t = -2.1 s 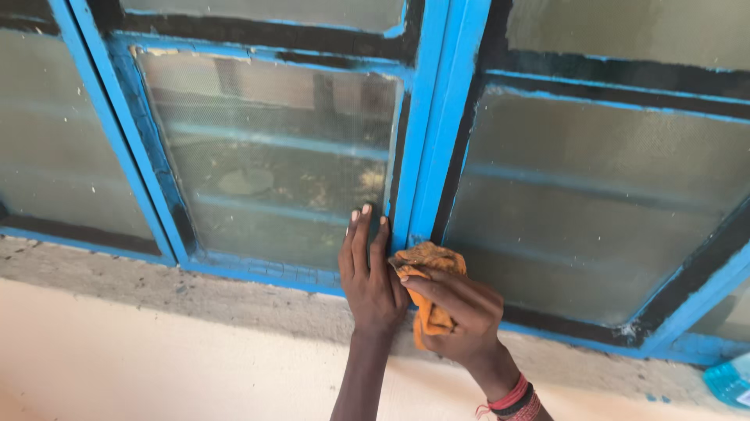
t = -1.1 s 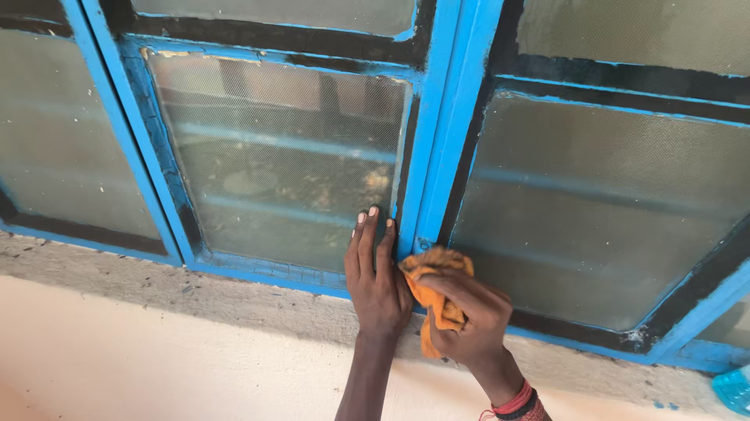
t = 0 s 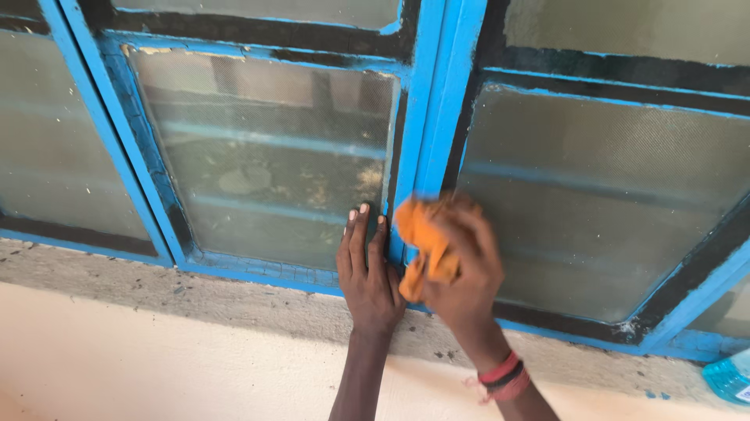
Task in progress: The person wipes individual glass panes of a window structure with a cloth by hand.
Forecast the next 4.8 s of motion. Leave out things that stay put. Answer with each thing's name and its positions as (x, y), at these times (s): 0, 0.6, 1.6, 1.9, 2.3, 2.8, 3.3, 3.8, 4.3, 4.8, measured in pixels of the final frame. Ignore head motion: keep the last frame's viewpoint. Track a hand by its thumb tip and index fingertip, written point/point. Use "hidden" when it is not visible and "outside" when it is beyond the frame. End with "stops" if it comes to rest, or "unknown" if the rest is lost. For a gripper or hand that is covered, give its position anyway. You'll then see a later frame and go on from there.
orange cloth: (427, 243) (431, 284) (439, 264) (440, 266) (442, 276) (431, 281) (428, 289) (421, 289) (424, 284) (427, 284)
left hand: (382, 255)/(380, 217) (387, 257)/(382, 217) (377, 256)/(383, 227) (376, 259)/(384, 233) stops
right hand: (417, 259)/(432, 220) (425, 279)/(435, 259) (432, 269)/(452, 249) (434, 270)/(453, 251) (433, 274)/(452, 254) (428, 278)/(445, 257) (425, 288)/(442, 266) (415, 291)/(434, 270) (425, 285)/(445, 266) (427, 279)/(443, 262)

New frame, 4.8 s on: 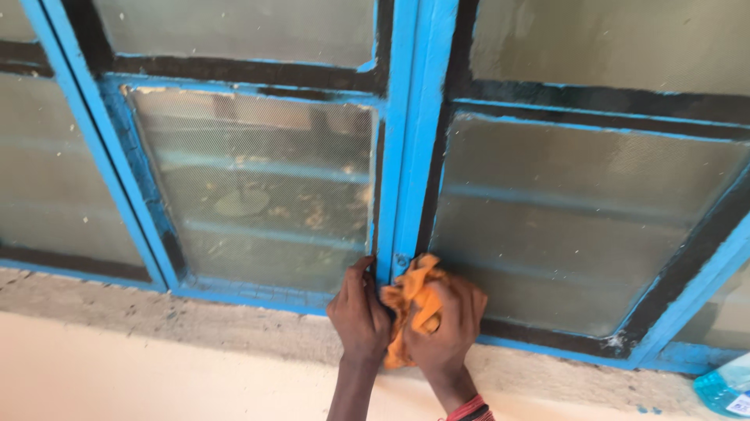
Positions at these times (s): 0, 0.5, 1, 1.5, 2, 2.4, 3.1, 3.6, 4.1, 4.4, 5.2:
orange cloth: (414, 302) (453, 302) (440, 304) (384, 267) (375, 277) (381, 275) (372, 276) (388, 311) (393, 312) (386, 304) (391, 315)
left hand: (367, 283)/(369, 258) (427, 329)/(415, 287) (434, 322)/(436, 291) (380, 272)/(377, 251) (364, 300)/(366, 271) (401, 302)/(383, 264) (373, 302)/(370, 275) (395, 318)/(386, 288) (394, 318)/(388, 284) (388, 320)/(380, 284) (387, 318)/(385, 293)
right hand: (415, 297)/(429, 281) (426, 317)/(468, 301) (447, 329)/(442, 281) (438, 288)/(431, 288) (438, 293)/(433, 296) stops

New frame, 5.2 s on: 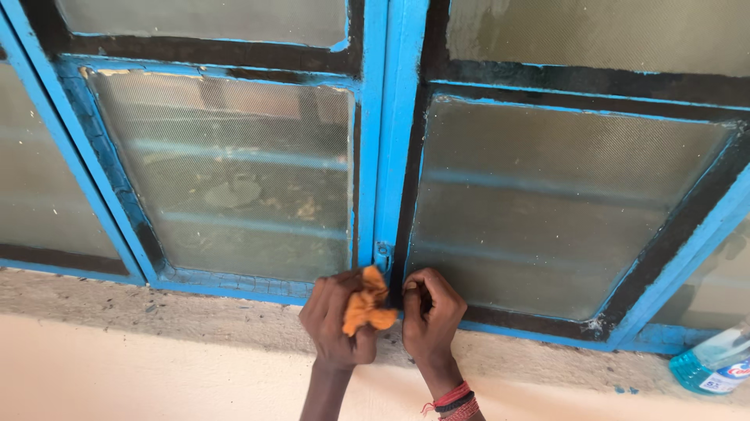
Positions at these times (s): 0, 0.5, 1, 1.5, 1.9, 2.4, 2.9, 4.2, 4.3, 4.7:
orange cloth: (368, 304) (330, 280) (352, 314) (386, 299) (373, 316) (370, 300) (380, 301) (347, 261) (346, 266) (355, 262)
left hand: (364, 307)/(361, 281) (322, 286)/(321, 261) (353, 314)/(347, 304) (393, 318)/(390, 296) (387, 339)/(384, 317) (386, 324)/(386, 307) (376, 311)/(366, 285) (351, 263)/(334, 241) (354, 267)/(336, 246) (376, 267)/(348, 247)

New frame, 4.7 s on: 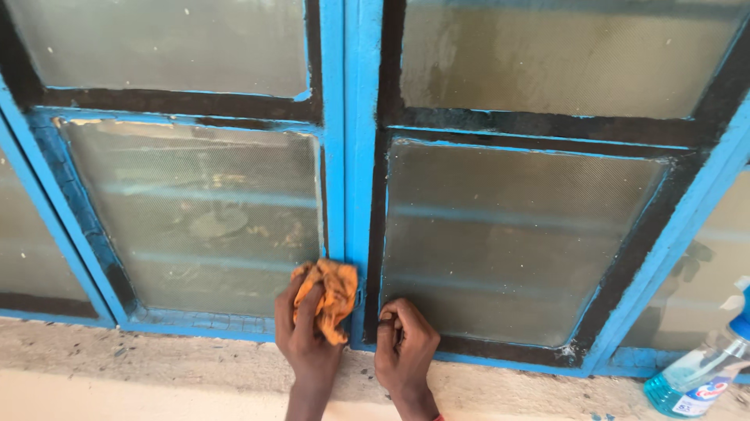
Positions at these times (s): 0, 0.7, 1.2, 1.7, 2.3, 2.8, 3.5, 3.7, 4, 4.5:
orange cloth: (328, 296) (351, 251) (347, 258) (329, 291) (328, 301) (362, 298) (341, 292) (323, 287) (332, 285) (332, 291)
left hand: (349, 300)/(321, 282) (376, 265)/(357, 241) (368, 265)/(342, 243) (343, 295)/(319, 277) (337, 305)/(321, 284) (381, 315)/(361, 296) (353, 301)/(340, 283) (334, 294)/(319, 279) (339, 296)/(325, 279) (346, 299)/(327, 285)
right hand: (391, 317)/(385, 319) (390, 317)/(389, 316) (392, 315)/(386, 316) (392, 311)/(386, 313) (394, 312)/(388, 313) (397, 311)/(391, 310) (397, 305)/(390, 306) (390, 301)/(385, 281) (378, 258)/(392, 232) (375, 277)/(375, 265)

